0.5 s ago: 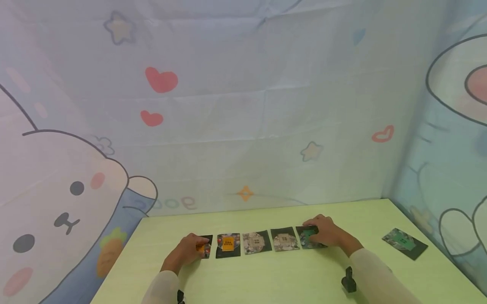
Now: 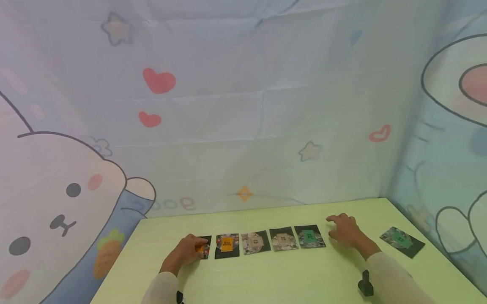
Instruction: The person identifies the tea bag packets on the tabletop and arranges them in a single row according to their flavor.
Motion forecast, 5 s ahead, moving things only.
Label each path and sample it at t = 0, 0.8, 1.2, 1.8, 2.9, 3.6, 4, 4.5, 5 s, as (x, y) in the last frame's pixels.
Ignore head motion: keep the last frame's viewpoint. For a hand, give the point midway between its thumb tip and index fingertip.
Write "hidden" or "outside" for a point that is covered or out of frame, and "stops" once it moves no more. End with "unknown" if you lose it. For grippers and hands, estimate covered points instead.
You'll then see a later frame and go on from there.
green tea bag packet: (402, 241) (402, 241) (402, 242) (402, 240) (383, 234) (365, 233) (355, 233) (346, 233) (338, 234)
right hand: (322, 221) (365, 223) (379, 229) (384, 231) (365, 228) (348, 228) (339, 228) (331, 229) (324, 230)

